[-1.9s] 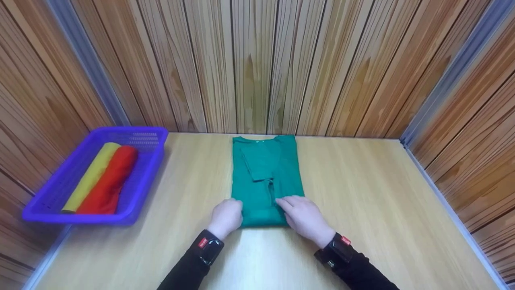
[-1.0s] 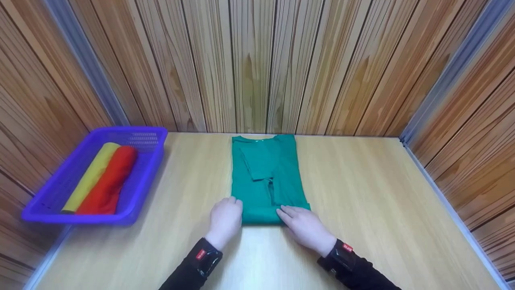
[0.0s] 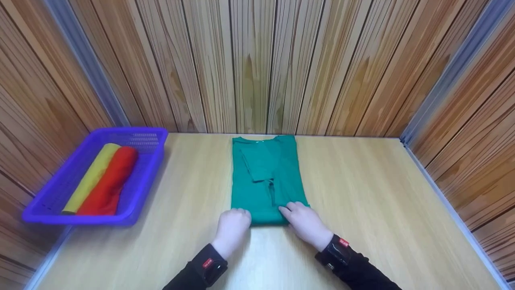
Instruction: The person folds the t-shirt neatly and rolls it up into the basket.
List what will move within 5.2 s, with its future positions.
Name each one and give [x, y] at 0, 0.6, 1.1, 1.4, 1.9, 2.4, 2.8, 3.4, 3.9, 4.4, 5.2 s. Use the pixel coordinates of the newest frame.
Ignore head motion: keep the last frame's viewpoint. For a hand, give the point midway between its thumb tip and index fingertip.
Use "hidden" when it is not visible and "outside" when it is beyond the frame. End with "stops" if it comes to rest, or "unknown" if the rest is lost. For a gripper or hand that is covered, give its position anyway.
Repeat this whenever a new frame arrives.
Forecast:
green t-shirt: [267, 181] [270, 189] [271, 190] [271, 190] [271, 189] [270, 188] [271, 189] [271, 188] [271, 188] [272, 190] [271, 196]

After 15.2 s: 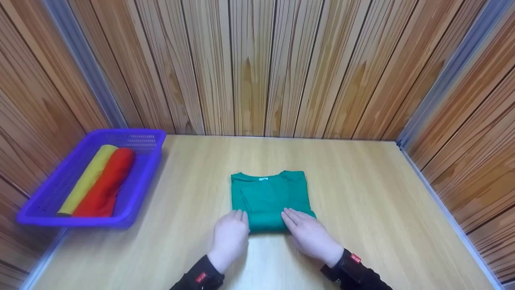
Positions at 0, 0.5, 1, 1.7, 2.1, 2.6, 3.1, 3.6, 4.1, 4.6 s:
green t-shirt: [270, 204] [270, 204] [270, 206] [270, 216] [270, 214] stops
left hand: [248, 220] [244, 222] [243, 229] [246, 240] [248, 234] [247, 228] [246, 226] [247, 226] [249, 223] [249, 220]

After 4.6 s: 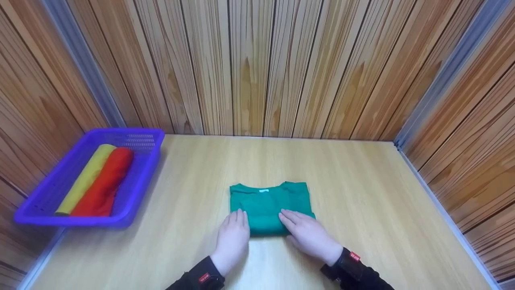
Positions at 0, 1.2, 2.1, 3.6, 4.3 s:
left hand: [248, 219] [245, 235] [245, 228] [246, 226] [245, 223]

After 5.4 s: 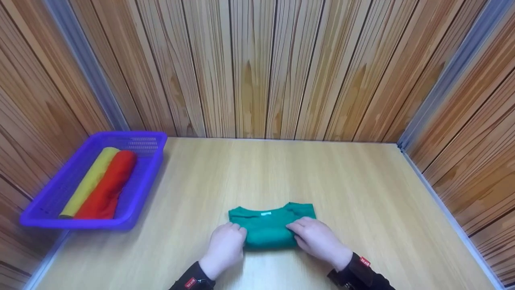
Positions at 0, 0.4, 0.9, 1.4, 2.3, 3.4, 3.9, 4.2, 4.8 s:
left hand: [243, 242] [246, 236] [248, 230] [247, 229] [248, 227] [245, 229] [247, 238] [249, 238] [248, 232]
right hand: [294, 231] [293, 226] [292, 220] [291, 217] [292, 228] [291, 226] [292, 231] [293, 231] [291, 227]

